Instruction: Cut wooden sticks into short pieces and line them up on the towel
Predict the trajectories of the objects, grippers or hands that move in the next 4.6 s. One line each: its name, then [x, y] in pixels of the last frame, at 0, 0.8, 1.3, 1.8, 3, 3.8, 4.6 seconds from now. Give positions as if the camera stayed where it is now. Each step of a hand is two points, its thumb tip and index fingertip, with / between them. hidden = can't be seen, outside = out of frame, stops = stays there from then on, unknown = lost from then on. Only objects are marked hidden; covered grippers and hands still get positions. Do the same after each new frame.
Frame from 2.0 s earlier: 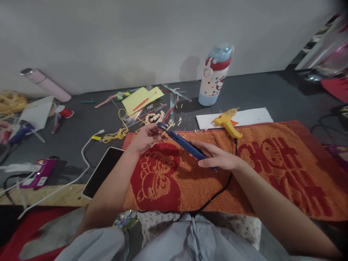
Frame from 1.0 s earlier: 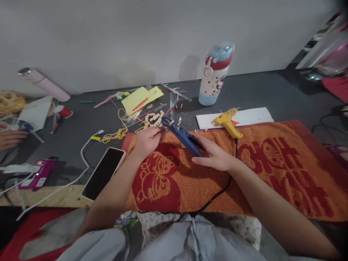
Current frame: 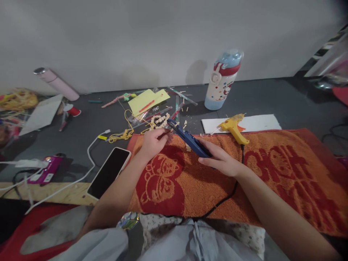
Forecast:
blue cutting pliers: [189, 139] [188, 140] [188, 140] [190, 142] [190, 142] [188, 141] [181, 138]
thin wooden stick: [171, 130] [170, 131] [170, 131] [173, 132] [172, 132] [171, 129] [162, 130]
left hand: [168, 135]/[173, 135] [168, 135]/[172, 135] [168, 136]/[172, 136] [168, 137]/[173, 138] [168, 136]/[171, 144] [169, 134]/[171, 133] [193, 149]/[187, 143]
right hand: [197, 160]/[191, 139] [197, 159]/[191, 140] [197, 159]/[191, 141] [197, 159]/[192, 143] [197, 160]/[192, 142] [195, 157]/[191, 141] [187, 158]/[183, 142]

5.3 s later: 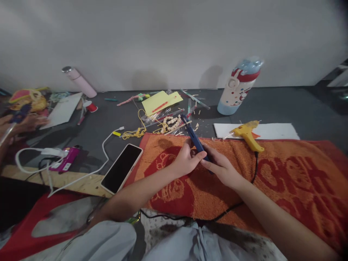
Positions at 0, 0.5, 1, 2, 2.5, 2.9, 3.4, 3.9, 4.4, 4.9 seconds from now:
blue cutting pliers: [195, 140] [197, 140] [196, 140] [201, 140] [199, 142] [202, 143] [206, 140] [217, 135] [219, 138] [218, 141]
thin wooden stick: [178, 128] [180, 128] [179, 128] [184, 126] [181, 129] [181, 127] [179, 124] [180, 125] [184, 128] [189, 133]
left hand: [208, 152]/[200, 143] [208, 152]/[201, 144] [210, 152]/[201, 145] [182, 132]/[183, 130] [176, 135]/[180, 136] [176, 135]/[180, 139] [180, 127]/[181, 133] [180, 126]/[183, 132] [184, 130]/[185, 137] [190, 134]/[191, 141]
right hand: [200, 161]/[196, 144] [201, 160]/[196, 145] [201, 160]/[197, 145] [204, 158]/[203, 145] [201, 161]/[199, 149] [204, 161]/[199, 151] [205, 161]/[205, 144] [215, 153]/[222, 141] [221, 156]/[228, 141] [218, 162]/[230, 144]

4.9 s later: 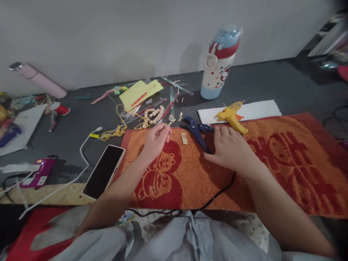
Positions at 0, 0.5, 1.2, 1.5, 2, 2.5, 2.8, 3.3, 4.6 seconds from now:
thin wooden stick: [168, 126] [175, 130] [189, 142] [189, 143] [188, 143] [188, 142] [188, 142] [188, 142] [186, 139]
short wooden stick piece: hidden hidden hidden hidden hidden hidden hidden [191, 143] [198, 134]
left hand: [169, 127]/[171, 135] [175, 132]/[176, 138] [187, 145]/[185, 143] [187, 146]/[186, 145] [186, 145]/[185, 147] [187, 144]/[188, 150] [188, 143]/[187, 151] [185, 144]/[190, 139] [183, 144]/[189, 139]
right hand: [203, 151]/[213, 131] [201, 154]/[216, 128] [196, 142]/[192, 143] [195, 143]/[194, 148] [193, 145]/[192, 149] [191, 144]/[192, 147] [191, 144]/[192, 147] [191, 144]/[192, 148] [199, 135]/[199, 136]

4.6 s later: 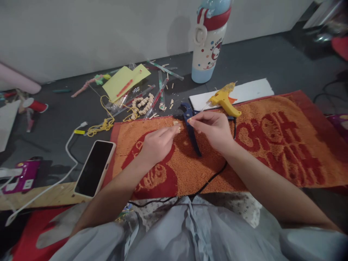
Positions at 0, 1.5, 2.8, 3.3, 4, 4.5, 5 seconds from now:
thin wooden stick: [177, 127] [172, 129] [170, 125] [170, 126] [178, 130] [179, 133] [180, 135]
short wooden stick piece: [189, 120] [178, 134] stops
left hand: [173, 133]/[180, 127] [174, 130]/[174, 131] [170, 126]/[173, 128] [171, 127]/[172, 130] [177, 134]/[178, 132] [178, 136]/[177, 132] [178, 138]/[178, 138]
right hand: [189, 122]/[189, 123] [186, 139]/[184, 141] [186, 134]/[179, 127] [184, 132]/[180, 127] [184, 130]/[178, 131] [184, 133]/[182, 136] [184, 135]/[184, 138]

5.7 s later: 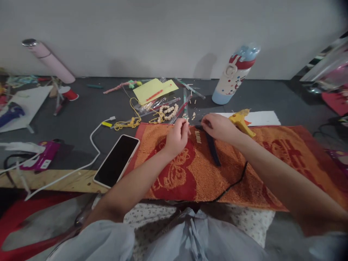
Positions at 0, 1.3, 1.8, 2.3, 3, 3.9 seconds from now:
blue cutting pliers: [210, 137] [210, 137] [214, 132] [219, 127] [222, 111] [222, 110]
thin wooden stick: [188, 122] [189, 124] [190, 122] [184, 117] [194, 130] [194, 128]
left hand: [188, 124]/[189, 126] [190, 125]/[190, 128] [189, 124]/[192, 125] [183, 119]/[187, 118] [194, 130]/[193, 129] [195, 129]/[194, 130]
right hand: [204, 124]/[203, 125] [209, 155]/[224, 129] [218, 152]/[227, 141] [230, 140]/[222, 139] [233, 123]/[218, 122] [232, 119]/[216, 122]

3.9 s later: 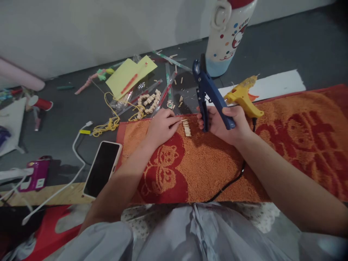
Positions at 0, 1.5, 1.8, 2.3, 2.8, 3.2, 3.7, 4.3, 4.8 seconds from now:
blue cutting pliers: [210, 93] [210, 92] [210, 92] [210, 92] [210, 94] [210, 94] [192, 107] [171, 126] [172, 124]
thin wooden stick: [180, 120] [181, 120] [181, 120] [181, 120] [181, 120] [181, 120] [160, 103] [151, 103] [153, 101]
left hand: [182, 121]/[182, 122] [181, 122]/[181, 123] [181, 122]/[181, 123] [181, 122]/[181, 122] [181, 121]/[181, 122] [182, 121]/[181, 123] [163, 105]/[161, 106] [153, 104]/[152, 104] [155, 106]/[152, 102]
right hand: [221, 106]/[203, 111] [220, 106]/[201, 111] [219, 106]/[202, 112] [218, 109]/[203, 112] [218, 107]/[199, 112] [217, 109]/[201, 112] [200, 134]/[192, 116] [193, 149]/[187, 119] [194, 149]/[190, 118]

